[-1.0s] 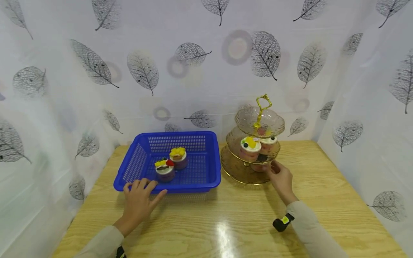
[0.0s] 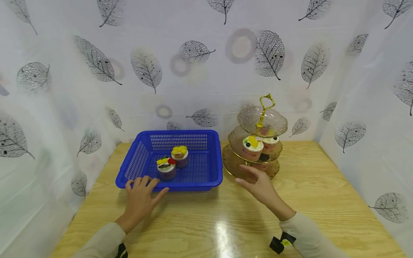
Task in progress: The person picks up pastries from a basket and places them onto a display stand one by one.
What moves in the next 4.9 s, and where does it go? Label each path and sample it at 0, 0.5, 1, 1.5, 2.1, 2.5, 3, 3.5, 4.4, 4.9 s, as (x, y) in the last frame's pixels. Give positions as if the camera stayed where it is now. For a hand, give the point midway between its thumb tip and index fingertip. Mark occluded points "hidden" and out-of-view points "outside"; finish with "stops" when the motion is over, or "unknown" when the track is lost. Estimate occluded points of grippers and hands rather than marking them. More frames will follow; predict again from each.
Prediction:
cupcake with strawberry topping: (167, 168) (167, 168) (167, 168) (167, 168) (167, 168) (166, 170) (165, 170) (165, 173) (173, 165) (190, 158)
right hand: (238, 173) (196, 164) (175, 167) (169, 167) (169, 167) (169, 170) (168, 169) (168, 173) (173, 165) (190, 158)

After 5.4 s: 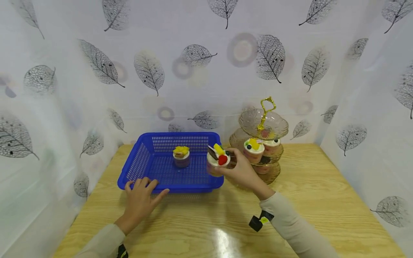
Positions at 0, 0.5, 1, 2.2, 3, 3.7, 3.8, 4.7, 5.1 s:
cupcake with strawberry topping: (218, 161) (238, 176) (249, 182) (251, 176) (252, 174) (255, 174) (255, 174) stops
right hand: (219, 160) (239, 176) (252, 181) (252, 175) (252, 171) (256, 171) (256, 171) (259, 170) (260, 170)

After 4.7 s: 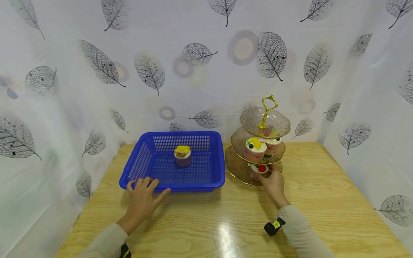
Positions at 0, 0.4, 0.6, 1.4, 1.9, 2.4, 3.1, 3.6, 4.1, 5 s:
right hand: (261, 170) (262, 169) (263, 169) (242, 172) (207, 152) (195, 149) (185, 154) stops

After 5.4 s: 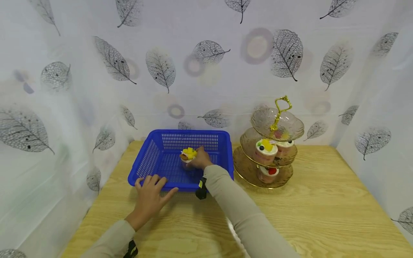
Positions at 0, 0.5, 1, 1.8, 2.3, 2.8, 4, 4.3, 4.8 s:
cupcake with yellow mango topping: (188, 158) (188, 157) (201, 153) (250, 175) (252, 176) (253, 173) (254, 169) stops
right hand: (191, 159) (189, 157) (203, 151) (251, 175) (254, 175) (254, 172) (254, 170) (255, 171) (257, 172)

